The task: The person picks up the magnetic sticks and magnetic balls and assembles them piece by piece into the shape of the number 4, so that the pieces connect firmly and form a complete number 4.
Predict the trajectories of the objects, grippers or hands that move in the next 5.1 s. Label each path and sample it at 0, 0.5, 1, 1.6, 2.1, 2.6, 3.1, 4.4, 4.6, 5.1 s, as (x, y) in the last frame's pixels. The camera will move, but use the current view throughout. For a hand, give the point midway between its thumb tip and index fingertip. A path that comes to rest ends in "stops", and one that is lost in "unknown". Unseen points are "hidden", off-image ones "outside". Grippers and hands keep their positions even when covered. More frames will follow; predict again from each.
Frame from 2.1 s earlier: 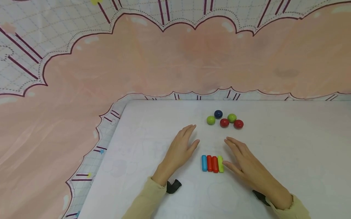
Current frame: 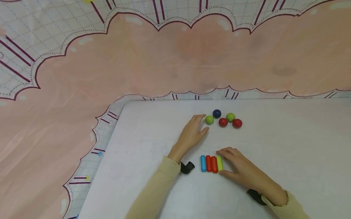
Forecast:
green magnetic ball: (210, 120) (210, 120) (209, 120) (209, 120) (209, 120) (207, 120) (203, 120) (193, 132) (193, 134) (194, 137)
yellow-green magnetic stick: (220, 164) (220, 164) (219, 164) (220, 164) (219, 164) (221, 163) (221, 164) (224, 161) (224, 159) (222, 148)
left hand: (203, 121) (205, 119) (206, 119) (207, 119) (207, 119) (204, 118) (201, 119) (190, 132) (190, 134) (192, 135)
right hand: (213, 163) (213, 164) (213, 165) (213, 164) (213, 164) (215, 164) (214, 165) (218, 163) (218, 160) (217, 151)

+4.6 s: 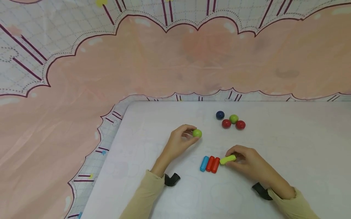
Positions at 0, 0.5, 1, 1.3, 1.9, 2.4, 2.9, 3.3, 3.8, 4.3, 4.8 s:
green magnetic ball: (197, 134) (198, 137) (199, 140) (200, 141) (201, 142) (200, 142) (200, 143) (199, 142) (195, 141) (191, 140) (191, 140)
yellow-green magnetic stick: (228, 159) (226, 148) (222, 143) (219, 141) (215, 140) (214, 141) (214, 142) (212, 140) (207, 140) (202, 140) (203, 139)
left hand: (194, 134) (196, 136) (197, 140) (197, 141) (198, 143) (197, 143) (197, 143) (197, 142) (192, 141) (189, 140) (189, 139)
right hand: (222, 161) (221, 151) (218, 145) (215, 143) (211, 143) (210, 143) (210, 144) (211, 142) (216, 139) (221, 131) (222, 126)

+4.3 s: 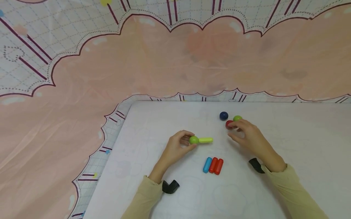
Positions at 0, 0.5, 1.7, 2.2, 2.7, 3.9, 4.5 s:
red magnetic ball: (229, 125) (230, 125) (228, 126) (224, 130) (218, 136) (218, 140) (218, 140)
right hand: (225, 131) (225, 127) (225, 126) (220, 131) (214, 137) (214, 141) (216, 146)

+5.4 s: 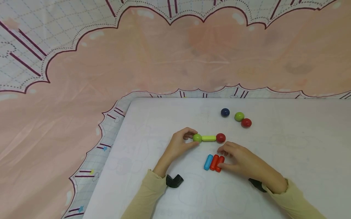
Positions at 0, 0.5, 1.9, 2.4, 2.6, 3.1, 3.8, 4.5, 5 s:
red magnetic stick: (220, 163) (220, 163) (219, 161) (218, 152) (215, 149) (212, 139) (205, 129) (202, 128) (200, 129)
right hand: (214, 160) (213, 163) (213, 162) (212, 153) (210, 150) (208, 139) (200, 130) (197, 127) (195, 128)

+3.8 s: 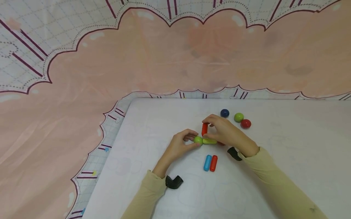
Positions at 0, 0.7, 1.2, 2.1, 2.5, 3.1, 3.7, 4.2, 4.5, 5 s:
right hand: (200, 130) (197, 128) (194, 129) (195, 130) (196, 129) (202, 130) (207, 138) (210, 148) (210, 153) (211, 156)

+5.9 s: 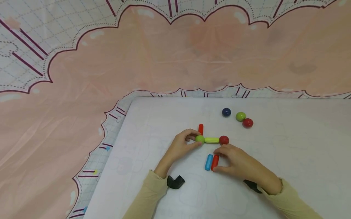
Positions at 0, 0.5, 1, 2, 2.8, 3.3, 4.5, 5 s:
red magnetic stick: (215, 162) (215, 162) (215, 162) (221, 144) (223, 134) (224, 129) stops
right hand: (211, 162) (209, 165) (209, 164) (215, 146) (218, 135) (219, 129) stops

